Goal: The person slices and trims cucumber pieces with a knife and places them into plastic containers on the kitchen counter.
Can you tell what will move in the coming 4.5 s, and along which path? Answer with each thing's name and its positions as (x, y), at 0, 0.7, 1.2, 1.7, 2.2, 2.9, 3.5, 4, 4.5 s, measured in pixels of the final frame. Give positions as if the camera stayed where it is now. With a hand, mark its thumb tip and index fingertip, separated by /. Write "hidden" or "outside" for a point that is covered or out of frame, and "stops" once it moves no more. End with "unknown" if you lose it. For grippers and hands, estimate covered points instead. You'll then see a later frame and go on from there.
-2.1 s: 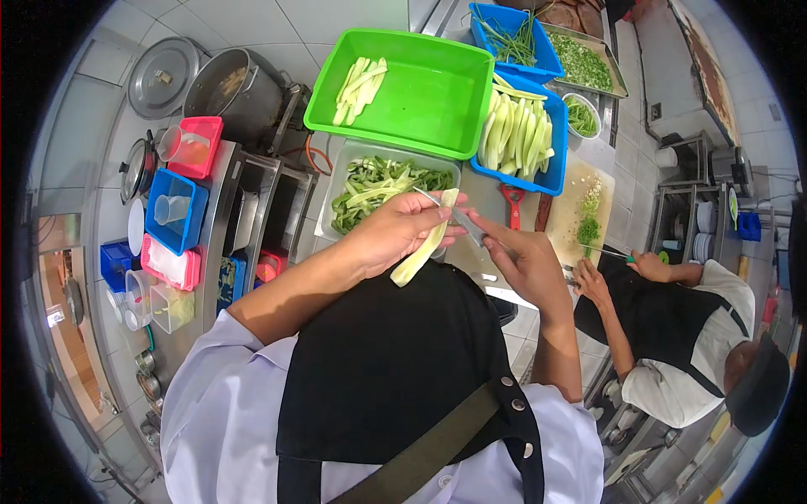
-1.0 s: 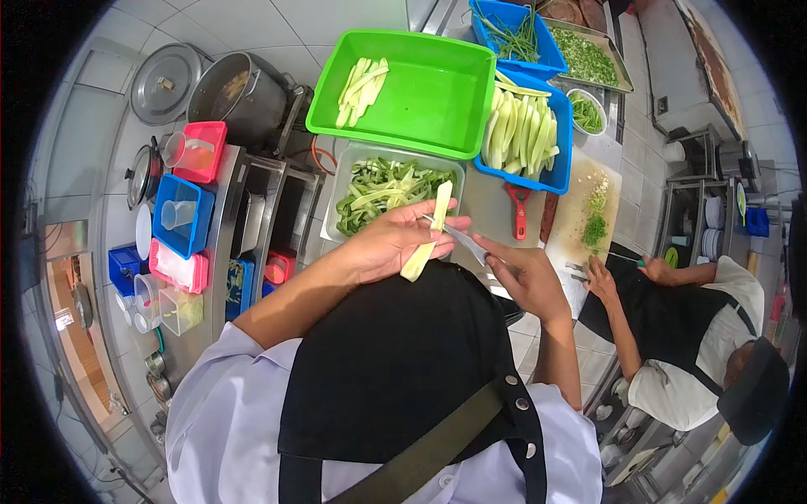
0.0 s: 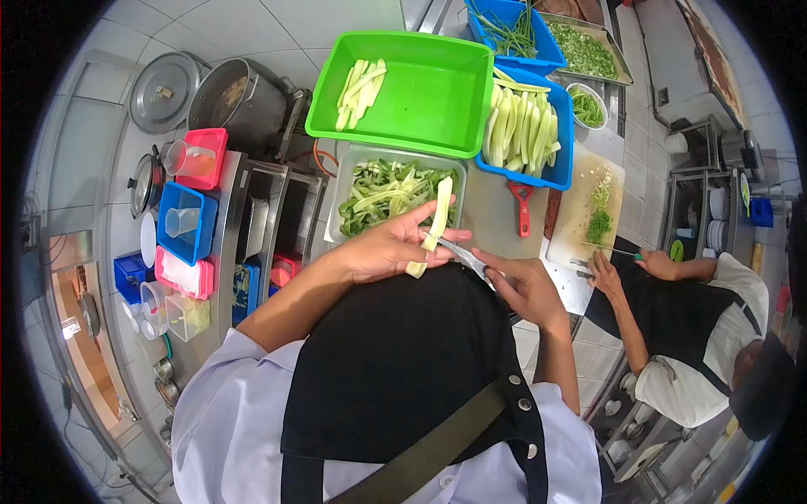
kitchen knife with pale handle: (473, 261) (472, 256) (468, 269) (464, 274) (463, 276) (462, 272) (459, 270) (446, 244) (458, 257)
thin peeled cucumber strip: (438, 228) (439, 229) (438, 228) (434, 222) (434, 223) (432, 208) (426, 201) (393, 173) (382, 168)
left hand: (441, 255)/(452, 199) (443, 258)/(457, 204) (440, 258)/(456, 202) (441, 245)/(452, 196) (440, 242)/(454, 199) (439, 225)/(451, 182) (435, 216)/(444, 175) (412, 178)/(388, 145) (391, 171)/(382, 144)
right hand: (491, 274)/(477, 250) (492, 272)/(480, 248) (487, 281)/(471, 258) (483, 288)/(467, 264) (483, 291)/(463, 268) (479, 284)/(462, 259) (476, 283)/(459, 257) (459, 260)/(449, 233) (475, 270)/(462, 246)

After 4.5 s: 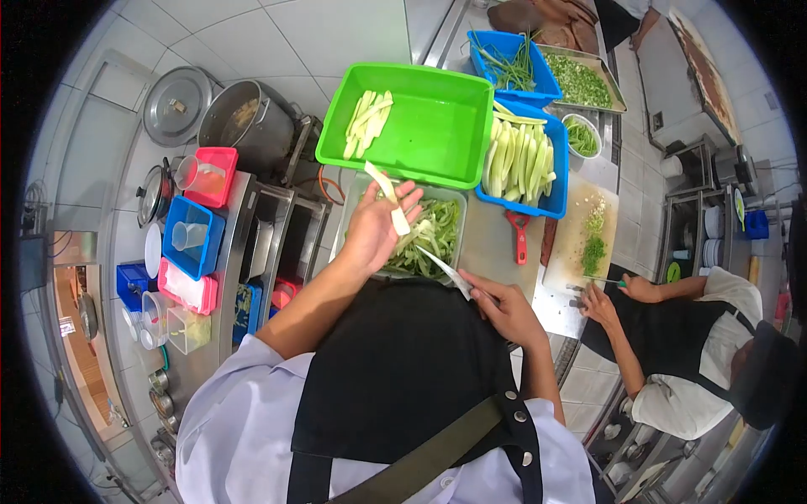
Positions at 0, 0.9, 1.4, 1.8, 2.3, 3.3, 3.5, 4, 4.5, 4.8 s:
kitchen knife with pale handle: (459, 281) (464, 279) (472, 267) (486, 254) (488, 268) (485, 279) (488, 275) (492, 278) stops
thin peeled cucumber strip: (390, 197) (395, 218) (417, 217) (427, 216) (431, 216) (439, 211) (444, 209) (453, 217) stops
left hand: (398, 199)/(390, 174) (394, 227)/(384, 236) (417, 233)/(422, 230) (421, 220)/(414, 232) (427, 224)/(420, 233) (436, 223)/(429, 227) (441, 220)/(433, 224) (453, 225)/(442, 217) (451, 229)/(440, 222) (453, 230)/(444, 223)
right hand: (475, 293)/(462, 270) (477, 294)/(468, 268) (486, 285)/(478, 263) (497, 272)/(488, 249) (490, 279)/(489, 262) (487, 290)/(488, 272) (484, 289)/(492, 271) (488, 281)/(496, 274) stops

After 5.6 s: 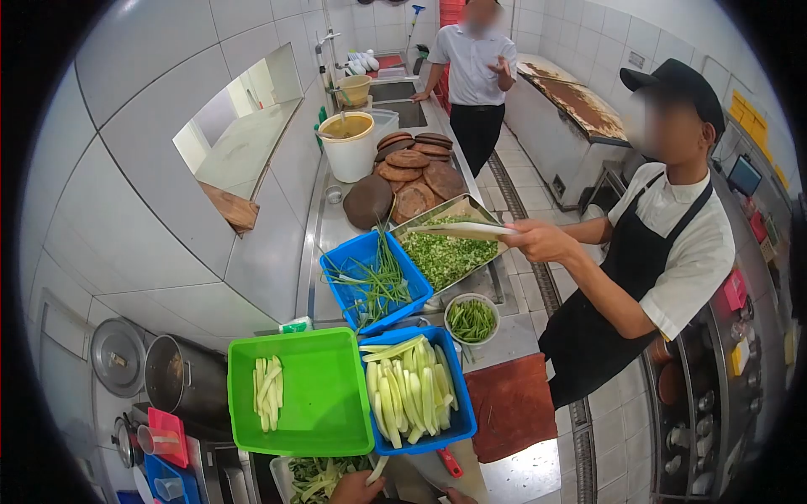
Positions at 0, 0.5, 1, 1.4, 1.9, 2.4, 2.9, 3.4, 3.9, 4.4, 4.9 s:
left hand: (384, 479)/(374, 475) (384, 479)/(376, 477) (384, 480)/(376, 482) (387, 481)/(380, 480) (385, 480)/(380, 482) (386, 478)/(379, 480) (386, 480)/(380, 481) (387, 480)/(381, 480) (387, 480)/(379, 481) (386, 477)/(381, 477) (368, 474)/(378, 468)

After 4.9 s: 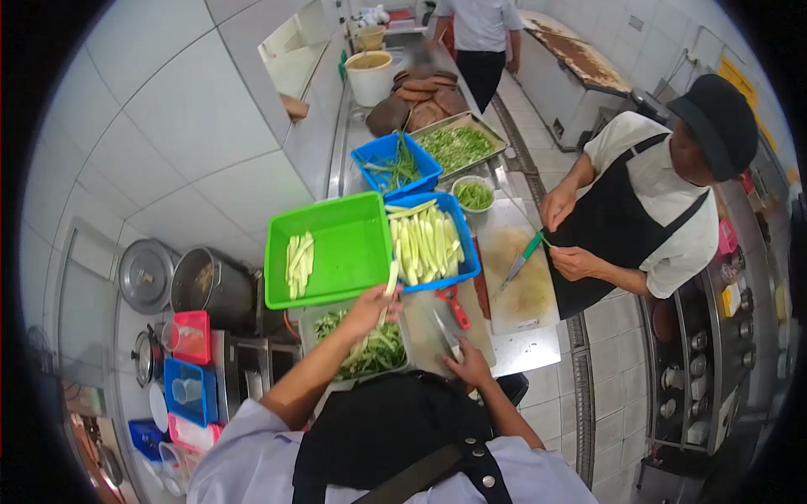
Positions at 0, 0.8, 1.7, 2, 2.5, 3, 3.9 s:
thin peeled cucumber strip: (390, 287) (406, 243) (386, 252) (302, 249) hidden hidden hidden
left hand: (390, 291)/(399, 290) (418, 251)/(405, 246) (381, 251)/(383, 249) (305, 265)/(303, 260) (405, 245)/(402, 238) (416, 240)/(403, 229) (354, 298)/(381, 294)
right hand: (443, 358)/(456, 337) (444, 359)/(458, 338) (443, 358)/(453, 338) (444, 359)/(454, 339) (444, 358)/(456, 338) (445, 358)/(456, 339) (470, 362)/(465, 356)

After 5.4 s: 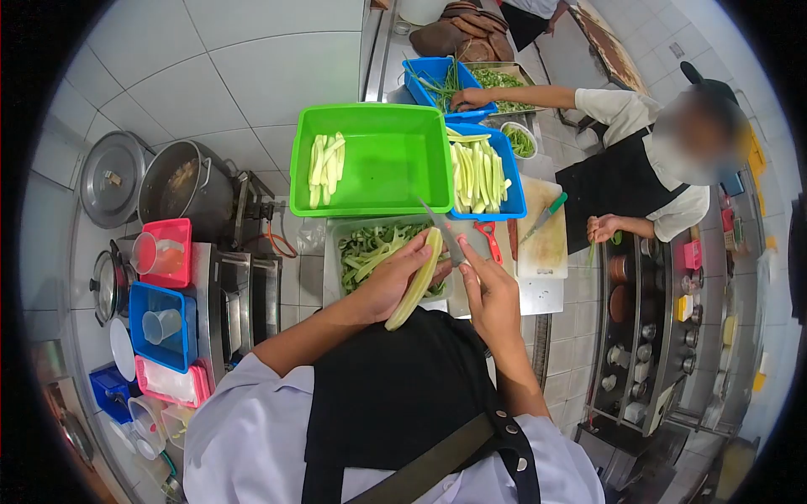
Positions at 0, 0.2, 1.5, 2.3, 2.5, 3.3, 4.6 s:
kitchen knife with pale handle: (454, 248) (448, 249) (428, 261) (420, 267) (418, 272) (428, 289) (456, 257)
thick peeled cucumber wedge: (420, 280) (418, 278) (402, 252) (388, 239) (385, 234) (391, 243) (401, 242)
left hand: (426, 244)/(444, 230) (425, 241)/(444, 225) (393, 209)/(407, 193) (371, 199)/(382, 183) (369, 193)/(381, 178) (387, 202)/(401, 198) (366, 222)/(381, 218)
right hand: (464, 269)/(464, 240) (459, 269)/(459, 243) (437, 280)/(437, 256) (432, 285)/(431, 260) (432, 290)/(430, 266) (443, 300)/(434, 280) (432, 271)/(436, 259)

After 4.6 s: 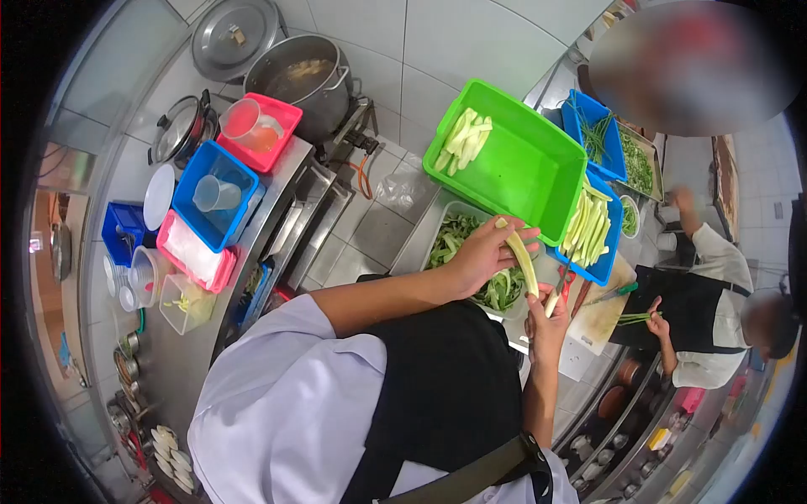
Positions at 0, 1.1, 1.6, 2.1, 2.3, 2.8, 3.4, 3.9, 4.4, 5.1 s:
kitchen knife with pale handle: (555, 295) (544, 284) (516, 268) (520, 256) (524, 283) (530, 301) (538, 294) (533, 306) (531, 308) (529, 326)
thick peeled cucumber wedge: (522, 256) (497, 292) (479, 307) (485, 306) (475, 293) (497, 275) (508, 276) (503, 276) (501, 278) (499, 285)
left hand: (507, 222)/(520, 226) (482, 286)/(487, 285) (463, 315)/(472, 311) (483, 295)/(494, 294) (467, 283)/(482, 274) (492, 264)/(508, 255) (504, 266)/(518, 259) (504, 266)/(514, 259) (504, 267)/(512, 260) (506, 276)/(511, 270)
right hand: (530, 295)/(536, 285) (528, 295)/(528, 292) (506, 286)/(506, 282) (516, 277)/(514, 260) (531, 291)/(525, 273) (543, 314)/(539, 295) (549, 309)/(546, 292) (543, 317)/(539, 300) (543, 318)/(537, 302) (542, 332)/(534, 319)

